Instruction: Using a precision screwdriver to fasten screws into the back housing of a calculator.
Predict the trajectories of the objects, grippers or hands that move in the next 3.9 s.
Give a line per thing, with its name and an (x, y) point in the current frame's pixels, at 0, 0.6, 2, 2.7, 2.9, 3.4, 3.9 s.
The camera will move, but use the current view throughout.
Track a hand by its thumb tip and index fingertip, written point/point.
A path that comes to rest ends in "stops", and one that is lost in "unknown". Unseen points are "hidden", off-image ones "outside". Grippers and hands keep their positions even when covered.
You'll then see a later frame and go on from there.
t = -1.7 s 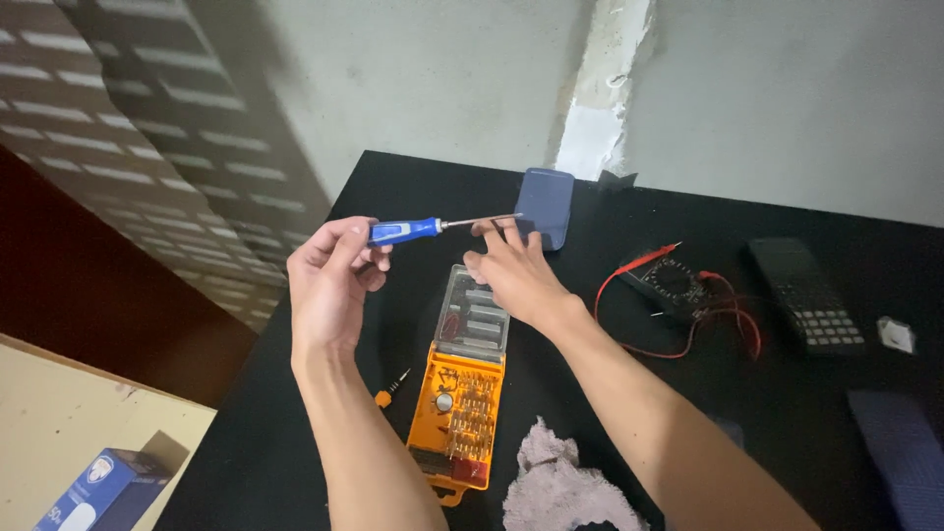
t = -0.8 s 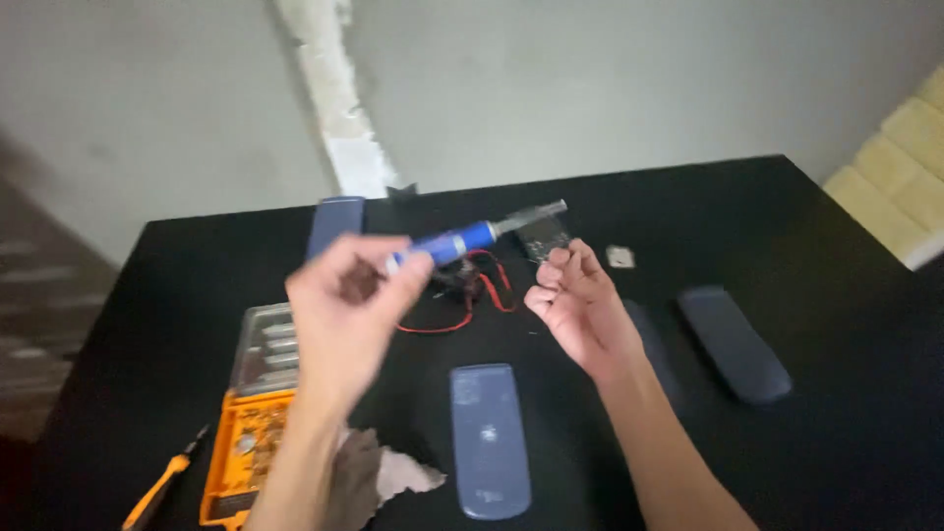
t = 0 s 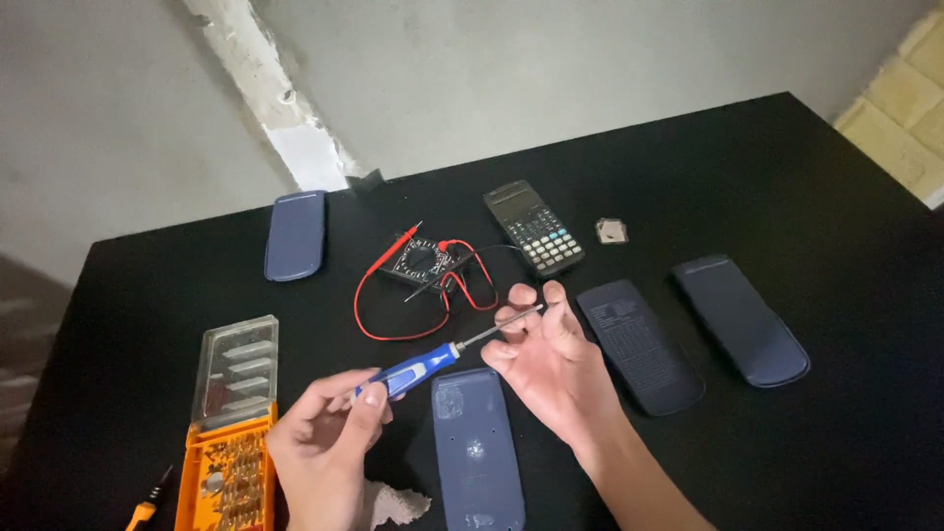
blue-handled precision screwdriver: (432, 361) (434, 364) (412, 365) (470, 408) (463, 370) (480, 315) (493, 315)
tiny metal screw: (543, 305) (548, 311) (503, 305) (508, 325) hidden hidden hidden
left hand: (377, 384)/(379, 374) (378, 388)/(380, 376) (371, 401)/(357, 381) (475, 468)/(449, 428) (485, 404)/(457, 365) (487, 300)/(473, 291) (506, 311)/(497, 304)
right hand: (556, 302)/(553, 306) (549, 311)/(548, 308) (487, 340)/(495, 314) (483, 339)/(477, 353) (483, 341)/(477, 348) (495, 357)/(487, 348) (491, 358)/(491, 350)

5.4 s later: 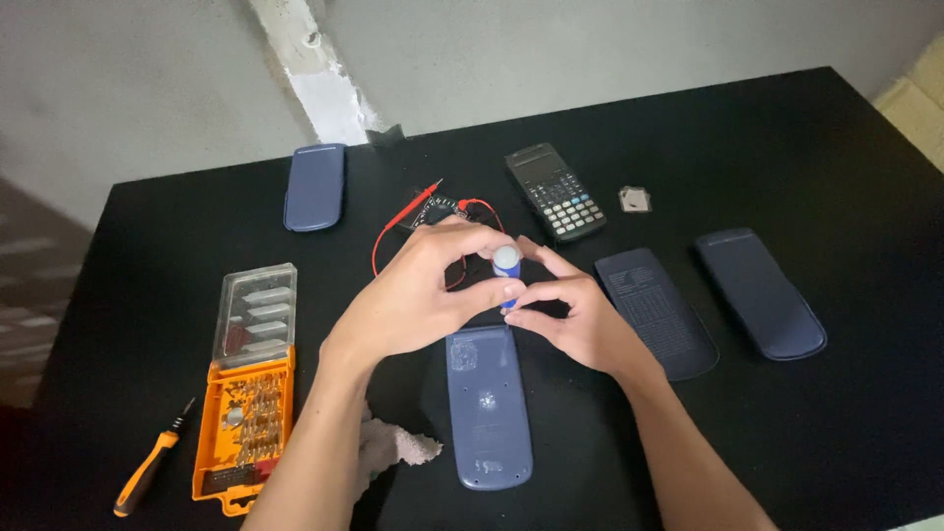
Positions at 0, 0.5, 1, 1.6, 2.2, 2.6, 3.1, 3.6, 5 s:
left hand: (518, 287)/(514, 276) (520, 272)/(520, 256) (510, 279)/(530, 268) (521, 273)/(518, 273) (532, 282)/(515, 256) (514, 270)/(517, 273) (518, 279)/(532, 256) (517, 275)/(515, 268) (503, 271)/(529, 270)

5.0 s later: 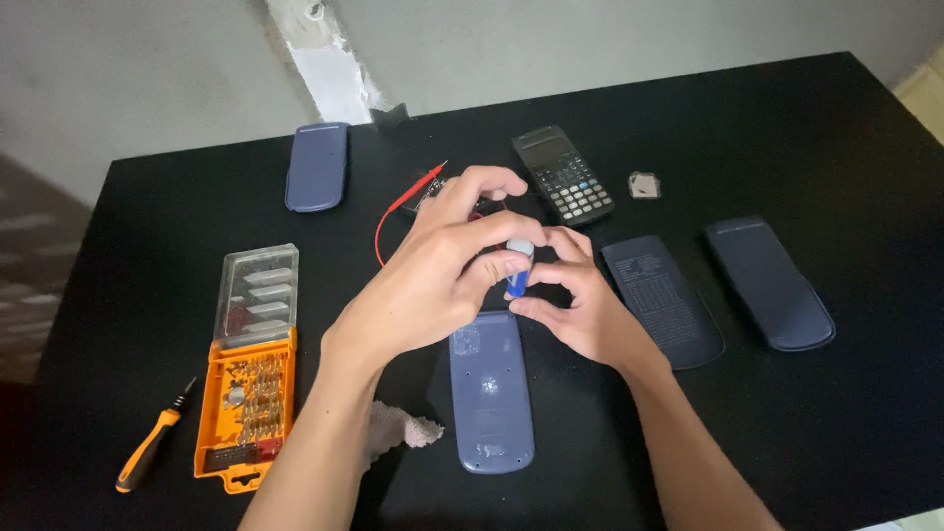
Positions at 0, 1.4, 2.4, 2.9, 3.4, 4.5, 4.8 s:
left hand: (511, 254)/(537, 253) (532, 254)/(515, 248) (524, 246)/(515, 245) (520, 252)/(529, 250) (528, 249)/(520, 246) (519, 252)/(524, 257) (515, 254)/(531, 250)
right hand: (510, 306)/(509, 299) (510, 308)/(507, 276) (510, 308)/(508, 283) (510, 308)/(516, 298) (509, 310)/(507, 277) (508, 310)/(505, 291) (507, 307)/(508, 295)

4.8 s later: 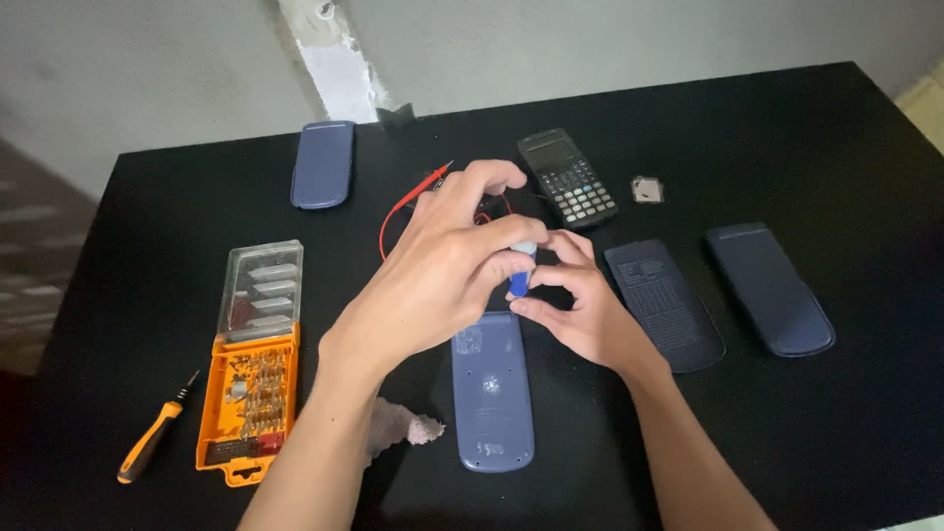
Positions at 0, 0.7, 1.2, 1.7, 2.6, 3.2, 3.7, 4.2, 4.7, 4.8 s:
left hand: (522, 254)/(538, 250) (521, 250)/(529, 254) (534, 256)/(518, 248) (519, 255)/(537, 252) (525, 254)/(533, 257) (536, 251)/(516, 245) (524, 251)/(532, 256) (533, 245)/(510, 241) (531, 248)/(529, 255) (529, 248)/(530, 254)

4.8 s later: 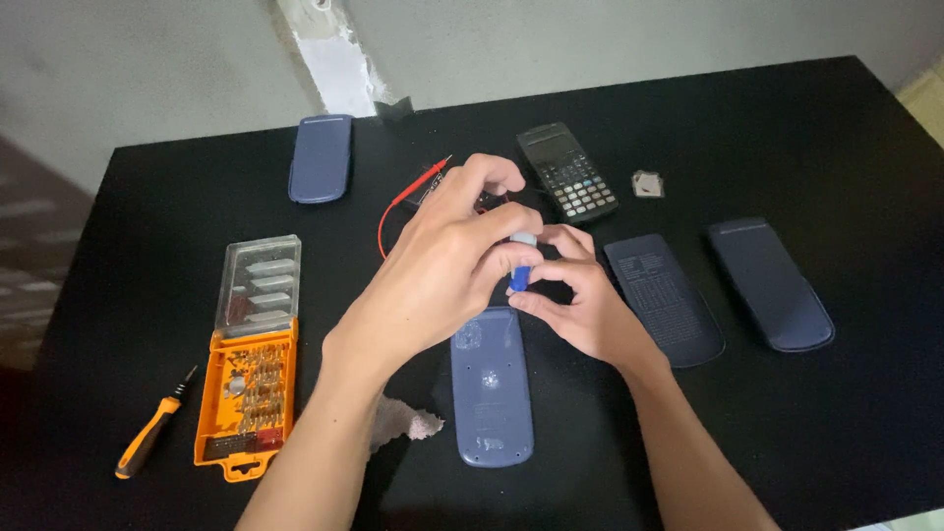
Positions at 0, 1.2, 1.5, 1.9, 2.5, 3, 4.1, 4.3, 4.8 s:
left hand: (528, 242)/(529, 248) (532, 249)/(531, 257) (546, 248)/(512, 237) (537, 244)/(528, 247) (529, 243)/(533, 252) (541, 242)/(520, 243) (543, 240)/(520, 236) (542, 245)/(524, 243) (533, 245)/(531, 253)

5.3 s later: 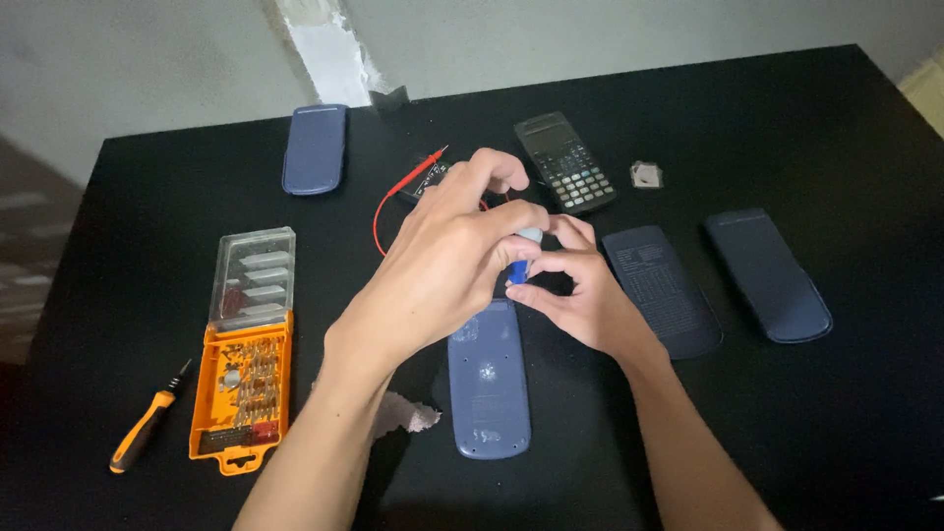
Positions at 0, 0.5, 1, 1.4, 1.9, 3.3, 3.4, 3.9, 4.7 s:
left hand: (534, 235)/(536, 240) (520, 236)/(541, 233) (545, 239)/(508, 230) (532, 235)/(511, 234) (521, 231)/(525, 238) (540, 233)/(522, 233) (537, 228)/(522, 239) (517, 231)/(516, 255) (526, 236)/(514, 243)
right hand: (511, 297)/(521, 287) (509, 295)/(523, 289) (508, 296)/(517, 284) (508, 295)/(516, 288) (510, 296)/(520, 288) (504, 380)/(506, 283) (502, 376)/(504, 281) (499, 375)/(497, 257) (502, 378)/(507, 289)

